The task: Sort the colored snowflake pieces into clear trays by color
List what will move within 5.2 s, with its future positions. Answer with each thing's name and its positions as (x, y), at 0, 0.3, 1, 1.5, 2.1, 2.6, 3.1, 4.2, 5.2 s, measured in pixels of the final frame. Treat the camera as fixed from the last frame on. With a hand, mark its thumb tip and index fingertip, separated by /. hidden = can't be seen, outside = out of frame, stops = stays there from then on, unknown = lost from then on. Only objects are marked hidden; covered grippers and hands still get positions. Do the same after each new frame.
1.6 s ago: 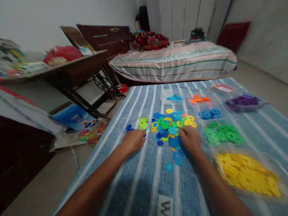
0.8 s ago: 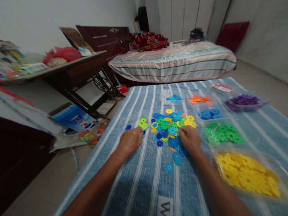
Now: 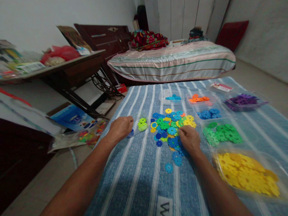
dark blue snowflake piece: (159, 143) (159, 143) (155, 139) (130, 128) hidden hidden hidden hidden hidden
left hand: (131, 122)/(132, 124) (147, 140)/(146, 143) (154, 139)/(152, 143) (128, 127)/(127, 131) (136, 128)/(137, 131) (149, 134)/(147, 133) (152, 140)/(148, 139) (157, 142)/(154, 142) (157, 142)/(155, 141)

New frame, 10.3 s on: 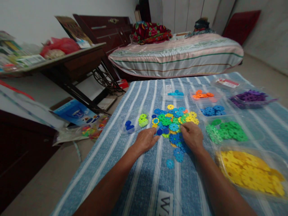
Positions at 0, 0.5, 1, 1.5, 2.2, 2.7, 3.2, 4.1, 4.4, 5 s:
dark blue snowflake piece: (160, 132) (160, 132) (160, 132) (160, 132) (160, 132) (157, 129) (159, 126) (129, 122) hidden hidden
left hand: (158, 137)/(156, 137) (158, 137)/(156, 136) (158, 136)/(156, 136) (158, 136)/(155, 136) (158, 136)/(161, 131) (157, 132)/(160, 130) (158, 127)/(157, 132) (126, 122)/(125, 124) (140, 122)/(140, 121) (175, 142)/(172, 136)

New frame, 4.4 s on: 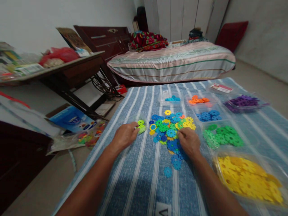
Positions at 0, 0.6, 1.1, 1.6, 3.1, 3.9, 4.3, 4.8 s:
blue snowflake piece: hidden (172, 144) (168, 145) (188, 110) hidden hidden hidden hidden
blue snowflake piece: hidden hidden hidden hidden hidden hidden (181, 152) (189, 118)
left hand: (137, 129)/(138, 128) (173, 149)/(170, 143) (169, 144)/(165, 147) (189, 114)/(188, 111) (184, 122)/(183, 125) (183, 159)/(182, 153) (182, 157)/(181, 152) (187, 119)/(185, 117)
right hand: (179, 132)/(178, 135) (179, 132)/(178, 135) (179, 131)/(177, 133) (179, 131)/(177, 134) (183, 126)/(180, 133) stops

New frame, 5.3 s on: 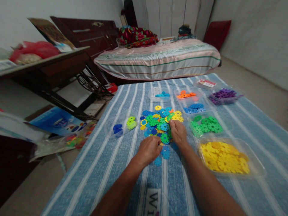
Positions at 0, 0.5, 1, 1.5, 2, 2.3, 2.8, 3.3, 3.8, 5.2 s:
blue snowflake piece: (166, 152) (167, 151) (166, 128) hidden hidden hidden hidden hidden hidden hidden
left hand: (160, 147)/(160, 148) (165, 154)/(165, 149) (166, 125)/(163, 125) (167, 138)/(166, 134) (152, 139)/(154, 143) (147, 136)/(147, 141) (146, 134)/(147, 132) stops
right hand: (172, 120)/(170, 128) (171, 120)/(170, 128) (172, 120)/(170, 128) (172, 120)/(169, 127) (171, 122)/(171, 130) (168, 126)/(168, 128) (163, 140)/(162, 135) (161, 163)/(156, 161) (160, 140)/(161, 140) (164, 144)/(164, 144)

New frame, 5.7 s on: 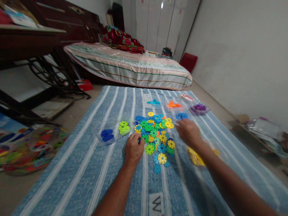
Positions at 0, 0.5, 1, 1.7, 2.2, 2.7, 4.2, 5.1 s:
blue snowflake piece: hidden (169, 144) (169, 143) (182, 113) hidden hidden hidden hidden
yellow snowflake piece: (171, 144) (172, 150) (173, 153) (174, 156) (174, 158) hidden (182, 165) (182, 165)
right hand: (176, 125)/(176, 126) (171, 158)/(169, 158) (168, 146)/(170, 145) (181, 114)/(181, 113) (173, 162)/(173, 160) (170, 157)/(170, 156) (167, 147)/(171, 154) (161, 129)/(163, 130)

